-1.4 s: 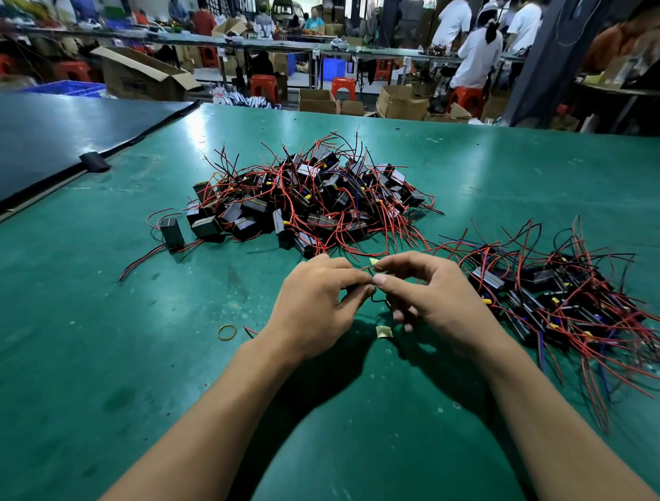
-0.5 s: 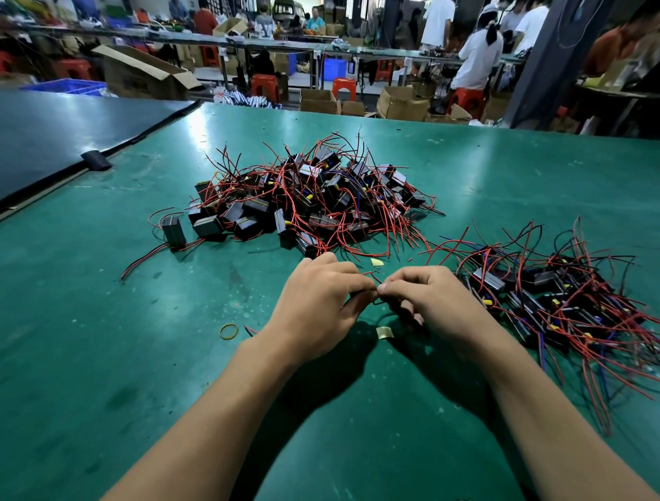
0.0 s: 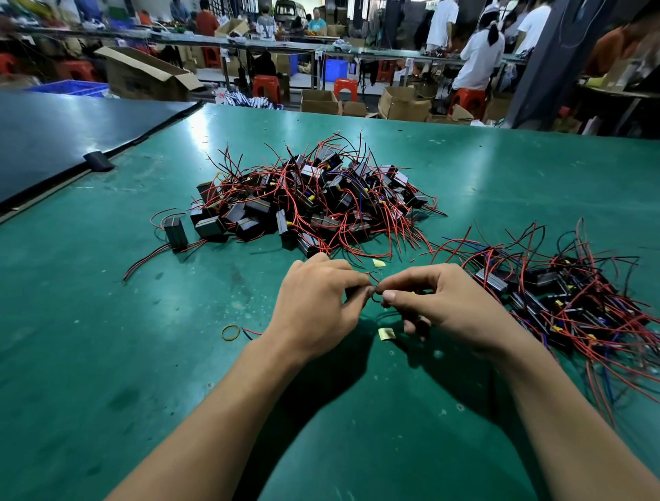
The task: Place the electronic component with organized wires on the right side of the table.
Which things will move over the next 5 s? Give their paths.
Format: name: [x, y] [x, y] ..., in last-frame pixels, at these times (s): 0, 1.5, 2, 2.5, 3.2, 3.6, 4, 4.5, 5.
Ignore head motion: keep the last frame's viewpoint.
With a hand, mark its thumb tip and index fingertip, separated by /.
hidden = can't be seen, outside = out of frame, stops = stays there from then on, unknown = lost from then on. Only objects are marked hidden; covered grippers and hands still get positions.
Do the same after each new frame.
pair of black components with joined wires: [392, 302] [391, 303] [405, 292] [389, 299] [409, 275] [448, 272] hidden hidden hidden
smaller heap of wired black components: [561, 302] [561, 302] [561, 302] [561, 302] [561, 302] [561, 302] [561, 302] [570, 298] [585, 297]
left hand: [372, 284]/[372, 286] [380, 289]/[381, 290] [373, 283]/[375, 283] [376, 283]/[378, 282] [352, 277]/[353, 281] [362, 293]/[362, 288] [359, 294]/[362, 292] stops
right hand: [384, 297]/[378, 294] [378, 287]/[382, 306] [374, 298]/[374, 287] [377, 279]/[383, 296] [463, 244]/[460, 251] [515, 244]/[508, 248] [413, 248]/[409, 244] [442, 255]/[473, 236] [414, 259]/[406, 245]

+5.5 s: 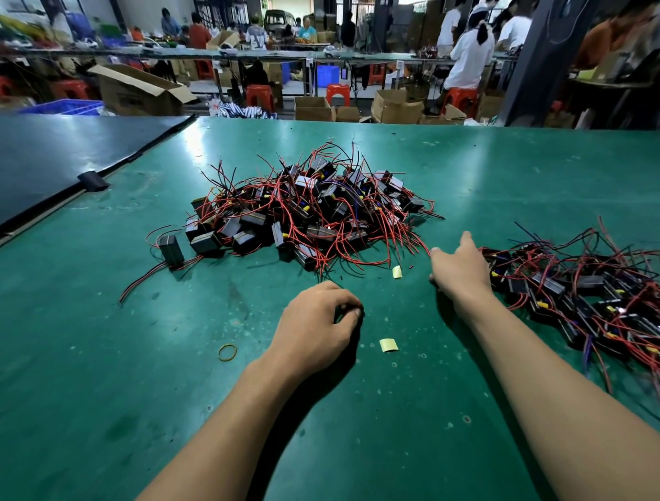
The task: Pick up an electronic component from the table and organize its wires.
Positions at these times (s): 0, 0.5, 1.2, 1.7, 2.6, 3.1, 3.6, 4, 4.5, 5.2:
empty black plastic casing: hidden [306, 256] [299, 252] [325, 260] [375, 290] [420, 262] [448, 207] [471, 211] stops
black component with red and black wires: hidden hidden hidden [290, 258] [299, 260] [327, 294] [324, 294] [311, 285] [299, 277] [302, 282]
black component with red and black wires: hidden hidden hidden hidden hidden hidden hidden hidden [318, 235] [380, 266]
left hand: [358, 305]/[363, 304] [332, 284]/[339, 280] [289, 265]/[293, 257] [300, 269]/[301, 256] [318, 281]/[320, 277] [345, 290]/[342, 285] [343, 285]/[340, 281] [326, 272]/[322, 273] [310, 263]/[310, 269] [319, 266]/[319, 264]
right hand: [433, 251]/[462, 235] [352, 263]/[351, 256] [294, 262]/[307, 242] [328, 254]/[332, 266] [364, 296]/[383, 286] [409, 268]/[426, 257] [445, 206]/[465, 209] [372, 236]/[374, 236] [308, 233]/[318, 215] [369, 275]/[371, 260]

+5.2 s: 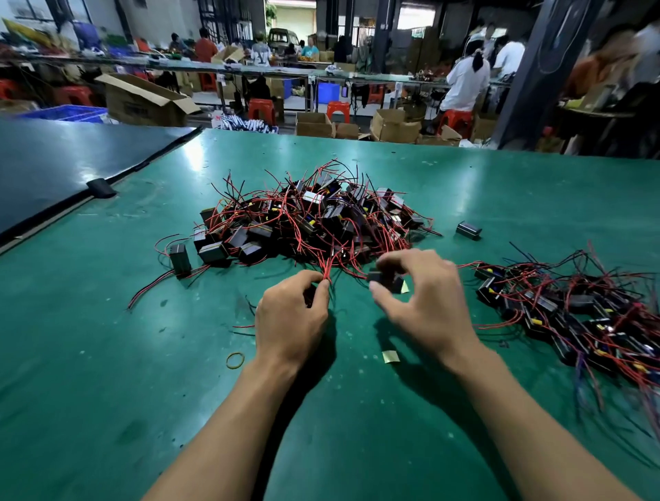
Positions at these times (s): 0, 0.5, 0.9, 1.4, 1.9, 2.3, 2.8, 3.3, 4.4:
black component with red and black wires: [310, 293] [321, 300] [334, 302] [331, 324] [384, 331] [364, 329] [331, 317] [354, 317] [337, 301]
black component with red and black wires: [386, 280] [384, 310] [411, 313] [414, 309] [410, 313] [421, 306] [426, 304] [424, 308] [424, 310]
left hand: [327, 278]/[327, 276] [338, 291]/[338, 284] [350, 293]/[354, 288] [329, 307]/[323, 294] [363, 339]/[384, 321] [382, 336]/[364, 329] [358, 316]/[342, 301] [367, 311]/[367, 309] [359, 286]/[362, 277]
right hand: [375, 288]/[377, 274] [383, 320]/[384, 286] [385, 303]/[397, 290] [399, 304]/[401, 300] [391, 306]/[392, 301] [403, 304]/[411, 299] [399, 296]/[411, 300] [397, 297]/[399, 297] [389, 298]/[394, 306]

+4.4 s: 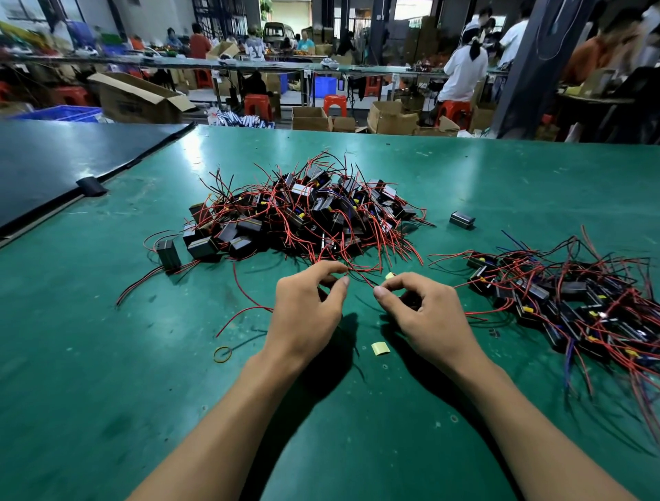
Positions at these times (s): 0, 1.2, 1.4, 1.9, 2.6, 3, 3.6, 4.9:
black component with red and black wires: [323, 292] [338, 296] [344, 303] [344, 302] [341, 301] [337, 300] [346, 306] [343, 307]
black component with red and black wires: [410, 300] [405, 298] [403, 299] [410, 296] [406, 297] [412, 298] [400, 320] [410, 304]
left hand: [345, 277]/[348, 268] [360, 284]/[365, 279] [358, 293]/[362, 289] [373, 290]/[376, 283] [370, 290]/[371, 285] [368, 295]/[368, 289] [365, 294]/[372, 291] [364, 296]/[369, 295]
right hand: [376, 288]/[380, 296] [365, 287]/[366, 279] [363, 287]/[368, 291] [374, 275]/[377, 287] [368, 293]/[367, 278] [371, 299]/[368, 287] [370, 283]/[377, 307] [379, 293]/[369, 292]

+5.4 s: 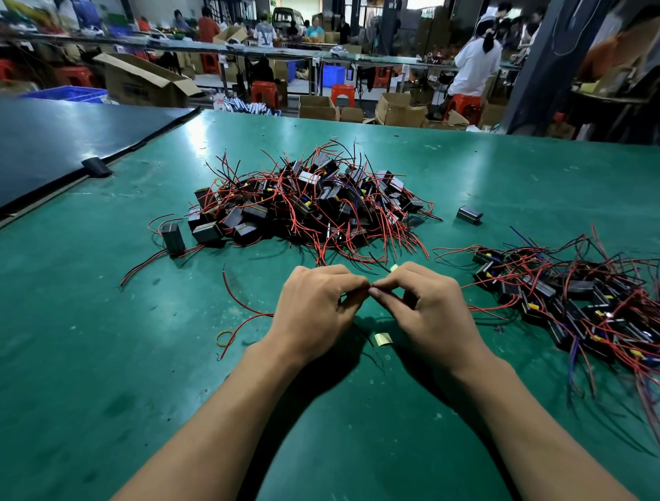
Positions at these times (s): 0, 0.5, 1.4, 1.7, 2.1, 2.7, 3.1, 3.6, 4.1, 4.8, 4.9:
black component with red and black wires: [344, 297] hidden hidden hidden [335, 281] [332, 274] [338, 281] [346, 290] stops
black component with red and black wires: [409, 300] [424, 290] [415, 288] [412, 293] [409, 293] [408, 294] [410, 292] [397, 305] [399, 299] [407, 295] [399, 307]
left hand: [368, 288]/[373, 285] [351, 298]/[362, 297] [360, 270]/[372, 258] [358, 268]/[364, 250] [361, 272]/[355, 257] [358, 268]/[360, 262] [364, 272]/[367, 271] [371, 287]/[372, 280] stops
right hand: [372, 288]/[377, 289] [398, 274]/[389, 262] [386, 271]/[389, 277] [384, 273]/[388, 281] [372, 283]/[379, 289] [369, 286]/[377, 291] [370, 274]/[377, 270] [373, 273]/[377, 292] [387, 261]/[381, 266] [373, 275]/[376, 287] [373, 273]/[377, 295]

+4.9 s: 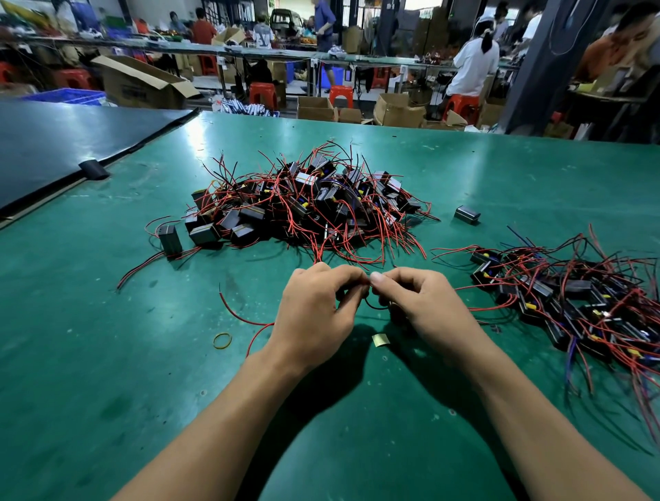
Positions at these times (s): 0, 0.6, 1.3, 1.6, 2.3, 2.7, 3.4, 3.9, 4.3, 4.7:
black component with red and black wires: [342, 293] [336, 289] [336, 290] [339, 294] [340, 295] [373, 290] [429, 281] [464, 262] stops
black component with red and black wires: [397, 308] [401, 306] [408, 296] [412, 319] [401, 313] [414, 314] [493, 269] [498, 309] stops
left hand: [365, 286]/[369, 281] [359, 282]/[364, 282] [361, 283]/[364, 280] [363, 285]/[366, 282] [363, 286]/[369, 282] [357, 280]/[359, 266] [347, 291]/[346, 271] [349, 298]/[351, 295] [347, 296]/[350, 296] [318, 271]/[325, 266]
right hand: [371, 274]/[376, 296] [385, 276]/[386, 273] [372, 278]/[374, 285] [374, 274]/[369, 290] [371, 278]/[377, 292] [390, 269]/[395, 279] [473, 238]/[487, 251] [421, 277]/[438, 255] [434, 274]/[446, 258] [343, 258]/[342, 255]

